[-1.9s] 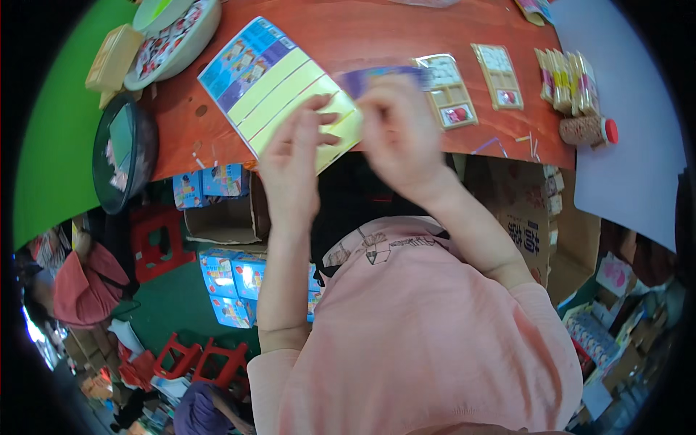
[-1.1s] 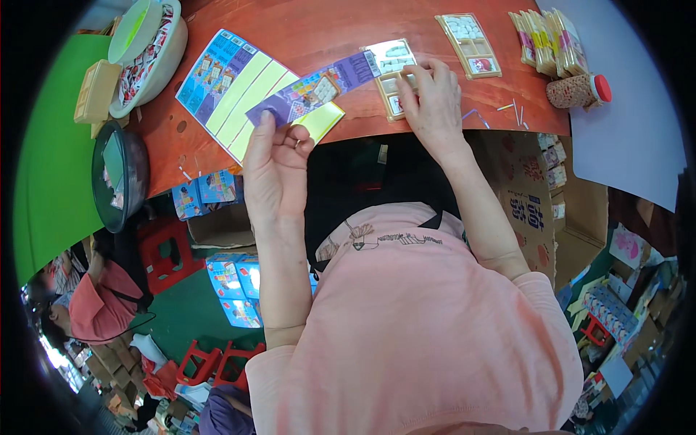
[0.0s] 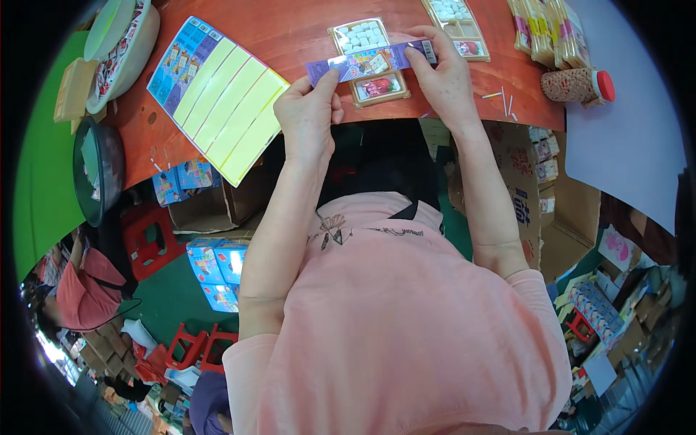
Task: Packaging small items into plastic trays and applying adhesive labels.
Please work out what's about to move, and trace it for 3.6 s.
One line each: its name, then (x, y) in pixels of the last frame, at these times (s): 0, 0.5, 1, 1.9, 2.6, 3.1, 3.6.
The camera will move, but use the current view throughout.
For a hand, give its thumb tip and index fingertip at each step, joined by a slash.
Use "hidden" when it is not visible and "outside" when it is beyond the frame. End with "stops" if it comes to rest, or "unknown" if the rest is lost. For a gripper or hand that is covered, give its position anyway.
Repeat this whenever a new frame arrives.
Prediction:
purple adhesive label: (371, 62) (368, 88) (372, 131) (378, 137) (379, 159) (390, 210) hidden
filled candy tray: (369, 62) (369, 84) (369, 124) (367, 138) (327, 178) (375, 246) (406, 187)
left hand: (334, 69)/(337, 79) (337, 103)/(331, 105) (343, 138)/(347, 129) (358, 144)/(370, 135) (341, 173)/(345, 153) (383, 218)/(393, 191) (389, 181)/(387, 158)
right hand: (410, 48)/(413, 32) (404, 84)/(390, 70) (397, 125)/(401, 101) (393, 130)/(406, 92) (423, 160)/(404, 159) (403, 210)/(382, 189) (416, 137)/(408, 100)

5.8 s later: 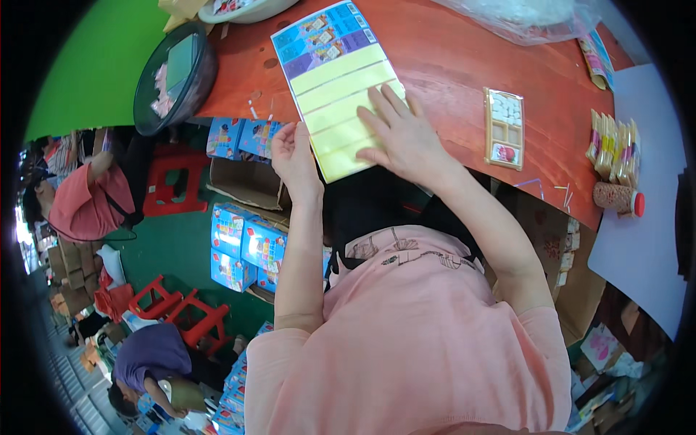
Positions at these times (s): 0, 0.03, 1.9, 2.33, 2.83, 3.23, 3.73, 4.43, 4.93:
yellow-backed label sheet: (339, 91) (335, 98) (363, 142) (364, 111) (330, 75) stops
purple adhesive label: (329, 53) (329, 53) (369, 90) (390, 46) (495, 68) (423, 106) (464, 183) (486, 129) (480, 129)
left hand: (300, 121)/(292, 121) (296, 124)/(293, 124) (332, 137)/(331, 128) (310, 95)/(314, 104) (364, 77)/(365, 69) (390, 95)/(416, 104) (452, 154)/(465, 169) (474, 128)/(448, 102) (467, 130)/(466, 110)
right hand: (370, 142)/(372, 104) (367, 155)/(368, 114) (332, 127)/(334, 124) (415, 47)/(407, 48) (470, 108)/(481, 99) (492, 123)/(516, 93) (518, 196)/(511, 185) (533, 134)/(542, 120) (521, 135)/(517, 124)

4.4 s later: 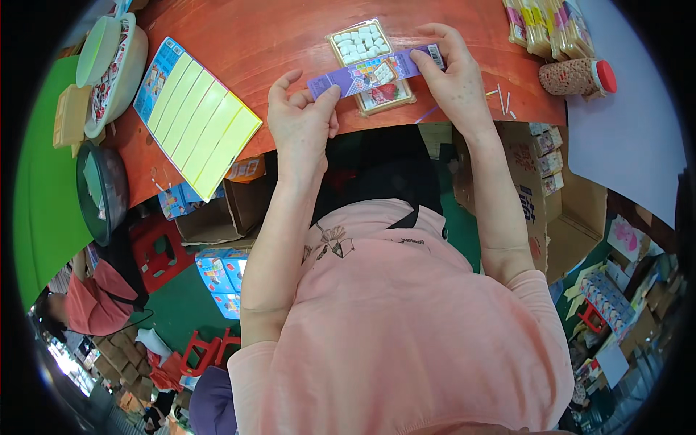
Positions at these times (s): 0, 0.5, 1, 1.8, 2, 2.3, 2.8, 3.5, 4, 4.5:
purple adhesive label: (375, 72) (370, 75) (360, 131) (337, 144) (351, 146) (371, 127) (363, 155) (397, 228) (395, 172) (426, 43)
filled candy tray: (371, 66) (368, 68) (359, 124) (324, 136) (338, 134) (363, 113) (346, 139) (399, 262) (402, 197) (416, 18)
left hand: (335, 87)/(302, 75) (336, 90)/(321, 73) (320, 164)/(291, 152) (323, 159)/(319, 144) (339, 159)/(335, 145) (319, 162)/(304, 152) (344, 168)/(347, 151) (374, 238)/(390, 220) (367, 192)/(378, 175) (402, 86)/(396, 56)
right hand: (416, 52)/(422, 29) (408, 59)/(396, 50) (395, 125)/(377, 114) (425, 133)/(411, 115) (377, 146)/(368, 139) (392, 132)/(386, 121) (401, 137)/(391, 128) (391, 234)/(357, 166) (401, 115)/(389, 98) (432, 60)/(456, 2)

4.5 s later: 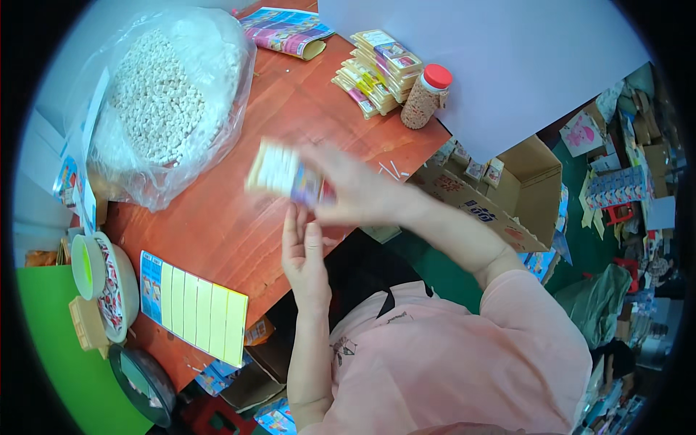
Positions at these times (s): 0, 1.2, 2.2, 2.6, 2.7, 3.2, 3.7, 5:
yellow-backed label sheet: (194, 307) (199, 333) (271, 20) (267, 54) (279, 69) stops
purple adhesive label: (308, 185) (383, 52) stops
filled candy tray: (289, 175) (387, 48) stops
tall stack of beige trays: (88, 323) (88, 323) (88, 323) (88, 323) (88, 323) (88, 323) (89, 317) (118, 307)
left hand: (312, 225)/(299, 205) (229, 358)/(230, 350) (213, 311)/(209, 313) (215, 307)/(208, 308) (213, 307)/(209, 308) (122, 380)/(119, 381) (101, 325)/(77, 327) (140, 315)/(117, 324)
right hand: (317, 196)/(303, 143) (246, 315)/(219, 318) (302, 28)/(286, 15) (281, 82)/(283, 72) (225, 148)/(223, 143) (212, 306)/(200, 307) (215, 305)/(202, 308) (175, 299)/(163, 276)

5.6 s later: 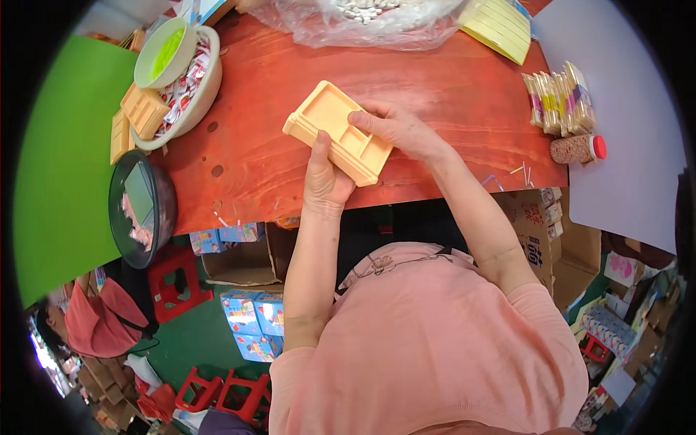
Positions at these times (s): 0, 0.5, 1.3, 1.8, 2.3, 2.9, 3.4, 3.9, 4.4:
tall stack of beige trays: (338, 133) (354, 103) (367, 108) (370, 104) (360, 108) (362, 107) (331, 113) (331, 113) (283, 131)
empty beige tray: (341, 123) (367, 90) (470, 62) (483, 69) stops
empty beige tray: hidden hidden (381, 98) (388, 90) (419, 74) (450, 77) stops
empty beige tray: hidden hidden hidden hidden (377, 97) (383, 93) (397, 69) (407, 78) (407, 78)
empty beige tray: hidden hidden hidden hidden hidden hidden (347, 99) (349, 97) (358, 82)
left hand: (321, 129)/(342, 109) (359, 95)/(358, 85) (373, 92)/(366, 87) (387, 90)/(374, 82) (370, 95)/(362, 87) (378, 96)/(364, 86) (339, 97)/(335, 93) (344, 102)/(331, 92) (284, 114)/(282, 111)
right hand: (350, 115)/(344, 104) (387, 127)/(389, 121) (467, 78)/(473, 81) (406, 121)/(404, 116) (430, 96)/(434, 98) (401, 122)/(407, 124) (398, 93)/(409, 98) (365, 129)/(372, 133) (350, 103)/(361, 104)

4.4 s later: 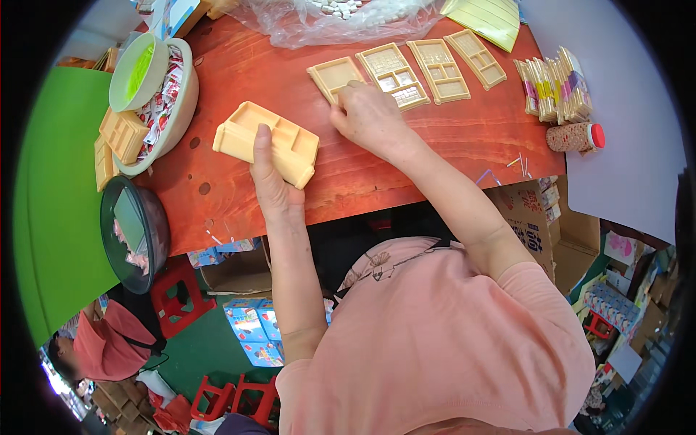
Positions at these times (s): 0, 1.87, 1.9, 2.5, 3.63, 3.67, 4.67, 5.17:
tall stack of beige trays: (266, 144) (223, 190) (225, 190) (221, 193) (220, 208) (223, 208) (357, 172) (401, 161)
empty beige tray: (340, 85) (365, 85) stops
empty beige tray: (273, 132) (316, 88) stops
empty beige tray: hidden (240, 128) (243, 122) (270, 97) stops
empty beige tray: hidden (225, 180) (227, 180) (220, 179) (234, 120) stops
empty beige tray: hidden hidden hidden hidden (207, 206) (211, 205) (496, 119) (513, 139)
empty beige tray: hidden hidden hidden hidden hidden hidden (370, 162) (416, 153)
left hand: (265, 127)/(264, 121) (215, 189)/(220, 171) (215, 190)/(221, 171) (219, 187)/(219, 171) (215, 202)/(214, 187) (217, 203)/(217, 187) (363, 163)/(361, 146) (429, 156)/(403, 138)
right hand: (334, 107)/(346, 106) (243, 143)/(252, 144) (246, 136)/(256, 136) (237, 206)/(242, 197) (232, 216)/(240, 214) (235, 216)/(242, 213) (490, 133)/(496, 135) (431, 189)/(431, 191)

